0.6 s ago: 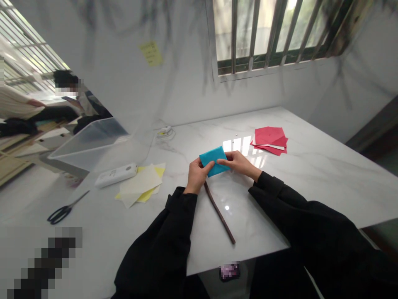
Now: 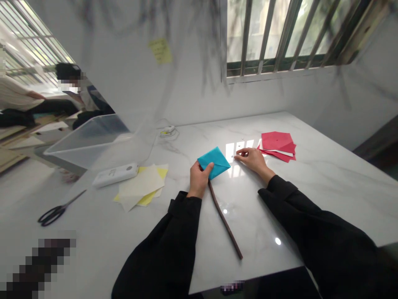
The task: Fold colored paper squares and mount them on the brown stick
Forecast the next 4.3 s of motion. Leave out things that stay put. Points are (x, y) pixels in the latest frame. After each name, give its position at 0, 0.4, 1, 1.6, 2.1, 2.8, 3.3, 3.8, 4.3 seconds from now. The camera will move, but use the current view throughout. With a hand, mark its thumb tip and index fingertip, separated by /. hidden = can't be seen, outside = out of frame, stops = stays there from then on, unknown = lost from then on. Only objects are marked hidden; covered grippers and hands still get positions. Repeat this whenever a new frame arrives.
right hand: (235, 157)/(236, 154) (236, 153)/(236, 155) (232, 151)/(235, 155) (230, 154)/(230, 152) (225, 163)/(225, 162) (222, 163)/(223, 162) (220, 165)/(221, 166) stops

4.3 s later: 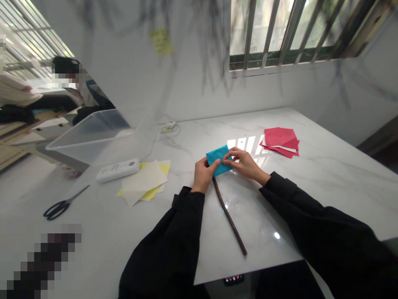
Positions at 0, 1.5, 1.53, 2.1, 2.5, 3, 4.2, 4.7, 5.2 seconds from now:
folded blue paper: (220, 160) (221, 158) (221, 158) (221, 159) (221, 160) (221, 161) (222, 160) (228, 156) (236, 155)
brown stick: (228, 216) (228, 216) (228, 216) (228, 216) (228, 216) (228, 216) (228, 216) (228, 216) (205, 204)
left hand: (222, 160)/(219, 159) (224, 160)/(220, 155) (224, 160)/(221, 155) (224, 159)/(220, 156) (224, 160)/(220, 158) (224, 159)/(220, 159) (224, 159)/(220, 157) (212, 152)/(211, 154) (221, 162)/(216, 155)
right hand: (222, 161)/(223, 162) (222, 158)/(225, 139) (221, 158)/(225, 139) (223, 159)/(223, 146) (223, 159)/(223, 151) (223, 159)/(224, 155) (222, 159)/(224, 156) (227, 158)/(227, 155) (237, 157)/(234, 155)

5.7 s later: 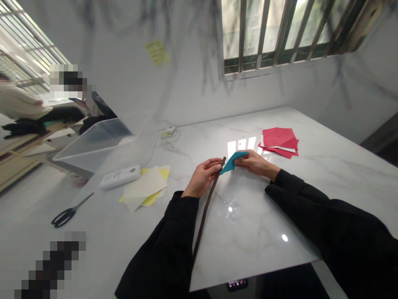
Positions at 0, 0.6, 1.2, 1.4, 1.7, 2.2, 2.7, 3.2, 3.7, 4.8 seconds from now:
folded blue paper: (233, 162) (235, 166) (235, 167) (234, 165) (230, 163) (229, 163) (234, 159) (232, 159) (219, 151) (224, 155)
brown stick: (205, 210) (206, 213) (206, 215) (206, 217) (212, 223) (209, 222) (212, 215) (213, 216) (214, 209) (209, 209)
left hand: (223, 166)/(222, 161) (229, 172)/(228, 166) (229, 172)/(228, 166) (229, 171)/(229, 166) (228, 170)/(228, 166) (226, 170)/(224, 164) (225, 181)/(224, 172) (225, 183)/(224, 173) (218, 174)/(215, 166) (219, 176)/(216, 168)
right hand: (234, 163)/(233, 161) (234, 167)/(233, 164) (233, 166)/(232, 164) (232, 166)/(231, 164) (231, 165)/(228, 161) (230, 165)/(228, 158) (234, 161)/(234, 154) (233, 160)/(233, 155) (233, 159)/(231, 152) (242, 159)/(237, 151)

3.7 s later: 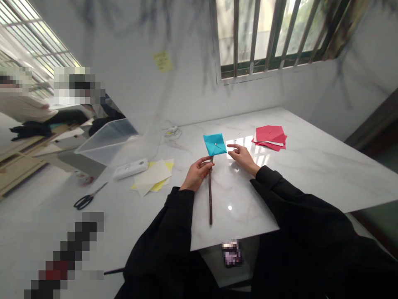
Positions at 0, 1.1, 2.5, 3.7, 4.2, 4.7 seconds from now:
right hand: (228, 152)/(227, 147) (236, 152)/(232, 146) (236, 153)/(231, 148) (234, 154)/(229, 152) (234, 154)/(229, 152) (228, 159)/(224, 162)

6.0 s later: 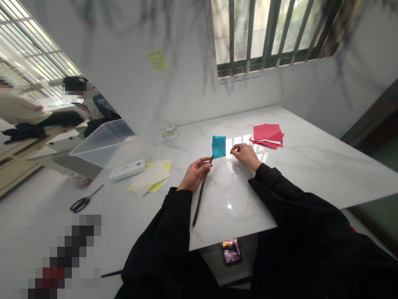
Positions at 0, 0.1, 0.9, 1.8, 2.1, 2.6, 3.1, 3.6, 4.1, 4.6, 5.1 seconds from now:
folded blue paper: (219, 146) (219, 146) (219, 147) (217, 146) (217, 147) (218, 145) (216, 145) (197, 139) (194, 140) (204, 146) (199, 145)
brown stick: (201, 189) (201, 189) (202, 189) (201, 189) (201, 190) (201, 189) (202, 188) (210, 180) (216, 174) (217, 181) (217, 183)
small pin: (220, 147) (219, 147) (220, 147) (219, 146) (218, 146) (218, 147) (217, 145) (197, 137) (194, 138) (205, 145) (199, 143)
left hand: (212, 165)/(212, 159) (212, 165)/(212, 159) (212, 165)/(212, 160) (212, 165)/(211, 159) (212, 165)/(211, 160) (212, 164)/(211, 159) (211, 164)/(210, 158) (204, 159)/(202, 154) (197, 154)/(196, 151) (198, 147)/(196, 146) (197, 147)/(196, 146)
right hand: (235, 152)/(231, 153) (234, 152)/(230, 147) (234, 152)/(230, 137) (234, 154)/(231, 155) (235, 152)/(232, 140) (233, 154)/(230, 156) (228, 159)/(226, 163) (217, 163)/(216, 168) (213, 170)/(212, 177) (213, 177)/(213, 183) (213, 181)/(215, 186)

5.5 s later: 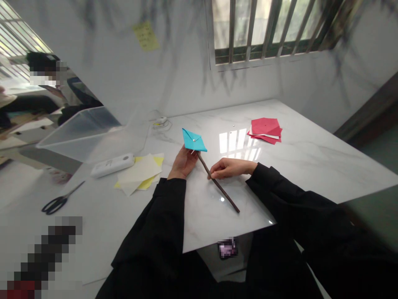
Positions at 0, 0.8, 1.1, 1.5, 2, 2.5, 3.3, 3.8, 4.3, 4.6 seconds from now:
folded blue paper: (194, 141) (201, 145) (201, 145) (201, 146) (203, 146) (203, 145) (207, 144) (206, 145) (208, 147) (209, 147)
brown stick: (216, 182) (219, 191) (219, 192) (220, 192) (219, 192) (217, 191) (221, 186) stops
small pin: (193, 140) (200, 144) (201, 144) (202, 145) (202, 145) (204, 144) (207, 143) (206, 145) (209, 147) (209, 147)
left hand: (193, 142)/(191, 138) (199, 143)/(202, 144) (199, 143)/(201, 145) (200, 145)/(200, 147) (201, 144)/(202, 146) (203, 143)/(202, 146) (207, 144)/(205, 144) (207, 147)/(204, 146) (210, 148)/(208, 145) (210, 149)/(209, 146)
right hand: (211, 178)/(210, 181) (206, 148)/(207, 148) (207, 149)/(207, 149) (208, 149)/(209, 149) (208, 148)/(211, 148) (209, 147)/(211, 148) (211, 144)/(214, 146) (213, 145)/(214, 136) (209, 149)/(208, 147) (210, 148)/(209, 148)

